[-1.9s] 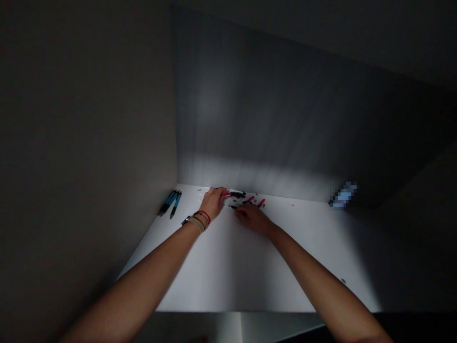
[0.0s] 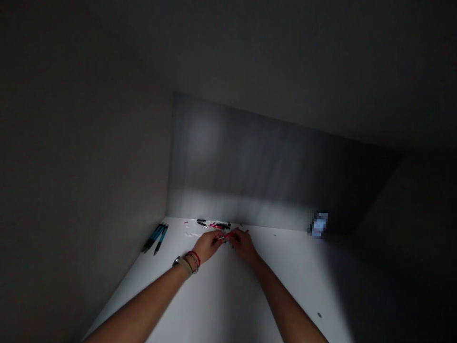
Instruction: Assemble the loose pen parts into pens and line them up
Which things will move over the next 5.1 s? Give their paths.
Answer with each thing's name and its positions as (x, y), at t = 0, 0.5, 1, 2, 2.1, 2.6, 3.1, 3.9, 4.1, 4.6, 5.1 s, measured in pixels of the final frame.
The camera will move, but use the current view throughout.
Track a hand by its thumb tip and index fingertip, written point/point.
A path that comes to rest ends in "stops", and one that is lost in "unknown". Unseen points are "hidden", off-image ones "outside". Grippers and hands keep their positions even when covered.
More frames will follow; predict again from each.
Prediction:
red pen barrel: (224, 236) (220, 232) (210, 226) (210, 227) (210, 228) (210, 226) (220, 236) (216, 235) (216, 235) (213, 232) (218, 241)
left hand: (225, 239)/(225, 240) (220, 239)/(225, 236) (214, 224)/(214, 228) (214, 221)/(216, 230) (214, 221)/(216, 228) (213, 222)/(215, 229) (223, 239)/(228, 234) (221, 237)/(223, 234) (221, 237)/(224, 233) (220, 234)/(219, 233) (224, 244)/(220, 247)
right hand: (226, 236)/(229, 238) (231, 240)/(230, 238) (250, 234)/(248, 233) (239, 241)/(237, 239) (238, 242)/(236, 240) (242, 235)/(239, 229) (230, 237)/(230, 235) (241, 247)/(241, 250) (240, 242)/(239, 244) (238, 234)/(234, 234) (233, 233)/(234, 233)

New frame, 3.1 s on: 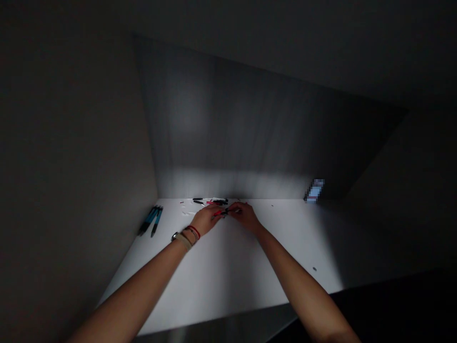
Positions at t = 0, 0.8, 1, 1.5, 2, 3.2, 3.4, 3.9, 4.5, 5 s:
red pen barrel: (218, 212) (215, 211) (215, 211) (211, 209) (217, 217) (199, 206) (201, 210) (201, 210) (213, 210) (214, 211)
left hand: (222, 214)/(226, 210) (220, 213)/(221, 210) (220, 213)/(222, 209) (219, 210)/(217, 210) (223, 219)/(220, 222) (203, 207)/(205, 207) (202, 211)/(204, 210) (197, 213)/(206, 207) (210, 213)/(217, 210) (210, 214)/(218, 208)
right hand: (229, 212)/(228, 211) (240, 220)/(241, 222) (239, 216)/(238, 218) (237, 208)/(232, 209) (232, 208)/(233, 208) (235, 205)/(233, 207) (236, 205)/(234, 207) (234, 206)/(235, 205) (228, 214)/(229, 213) (227, 214)/(228, 213)

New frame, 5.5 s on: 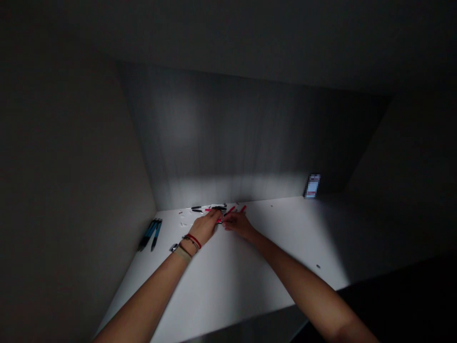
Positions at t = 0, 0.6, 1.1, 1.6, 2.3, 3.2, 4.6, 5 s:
red pen barrel: (218, 219) (212, 217) (202, 212) (203, 213) (209, 217) (205, 215) (191, 211) (194, 211)
thin white ink refill: hidden (230, 199) (215, 212) (216, 212) (218, 213) (212, 209) (195, 205) (198, 206)
left hand: (213, 222)/(221, 219) (216, 215)/(220, 212) (213, 206)/(215, 205) (216, 208)/(218, 208) (225, 214)/(223, 217) (218, 212)/(218, 214) (203, 205)/(200, 211) (206, 207)/(205, 211)
right hand: (222, 224)/(224, 222) (233, 207)/(233, 208) (223, 218)/(221, 217) (223, 218)/(221, 218) (223, 217)/(220, 214) (230, 210)/(228, 213) (235, 210)/(233, 212) (236, 216)/(229, 212)

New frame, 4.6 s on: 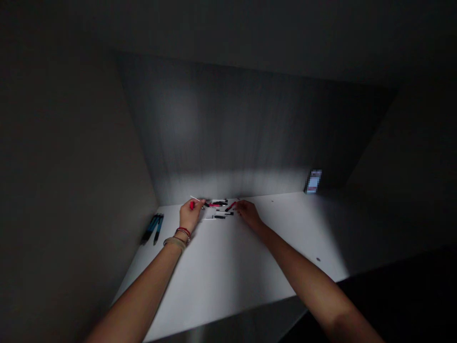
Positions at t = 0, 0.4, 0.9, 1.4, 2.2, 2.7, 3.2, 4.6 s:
red pen barrel: (192, 206) (195, 206) (199, 207) (201, 207) (199, 206) (201, 206) (202, 207) (205, 208)
thin white ink refill: (196, 200) (199, 201) (204, 201) (205, 201) (204, 200) (206, 200) (207, 200) (211, 201)
left hand: (204, 200)/(202, 206) (208, 202)/(206, 206) (209, 202)/(208, 207) (211, 203)/(209, 208) (211, 202)/(211, 206) (214, 201)/(215, 202) (216, 202)/(217, 202) (218, 204)/(219, 204)
right hand: (236, 205)/(234, 207) (237, 211)/(230, 208) (246, 207)/(241, 203) (241, 210)/(235, 207) (240, 204)/(236, 203) (229, 205)/(230, 207) (227, 207)/(228, 207) (226, 207)/(227, 212)

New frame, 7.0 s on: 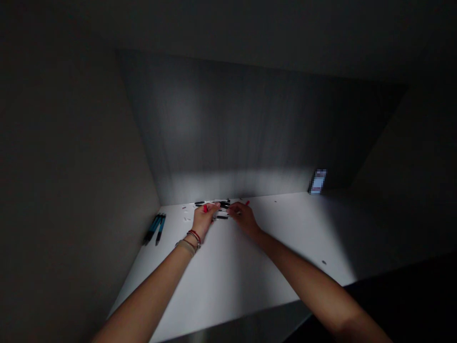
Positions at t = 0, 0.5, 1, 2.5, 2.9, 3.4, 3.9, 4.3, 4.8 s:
red pen barrel: (206, 209) (208, 209) (211, 210) (217, 209) (227, 215) (219, 208) (212, 205) (213, 205) (217, 209)
thin white ink refill: (212, 202) (214, 203) (218, 206) (232, 200) (235, 198) (219, 193) (210, 190) (211, 190) (217, 193)
left hand: (220, 203)/(217, 211) (222, 206)/(222, 206) (226, 208)/(223, 214) (223, 214)/(225, 211) (232, 218)/(235, 216) (226, 210)/(229, 207) (218, 206)/(220, 203) (219, 206)/(221, 203) (223, 210)/(225, 206)

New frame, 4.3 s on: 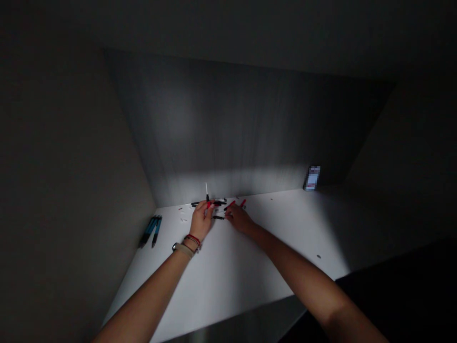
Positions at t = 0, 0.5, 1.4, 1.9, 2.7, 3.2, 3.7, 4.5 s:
red pen barrel: (209, 205) (213, 209) (215, 210) (221, 214) (222, 211) (224, 209) (223, 213) (225, 214)
thin white ink refill: (206, 190) (213, 193) (217, 194) (224, 198) (223, 196) (221, 195) (197, 197) (188, 202)
left hand: (215, 206)/(217, 202) (219, 209)/(221, 206) (220, 210)/(224, 209) (227, 216)/(228, 218) (226, 216)/(228, 216) (224, 215)/(227, 211) (191, 216)/(199, 211) (184, 222)/(192, 215)
right hand: (227, 217)/(226, 218) (229, 214)/(227, 213) (232, 208)/(228, 208) (225, 204)/(224, 205) (221, 210)/(219, 210) (224, 208)/(223, 206) stops

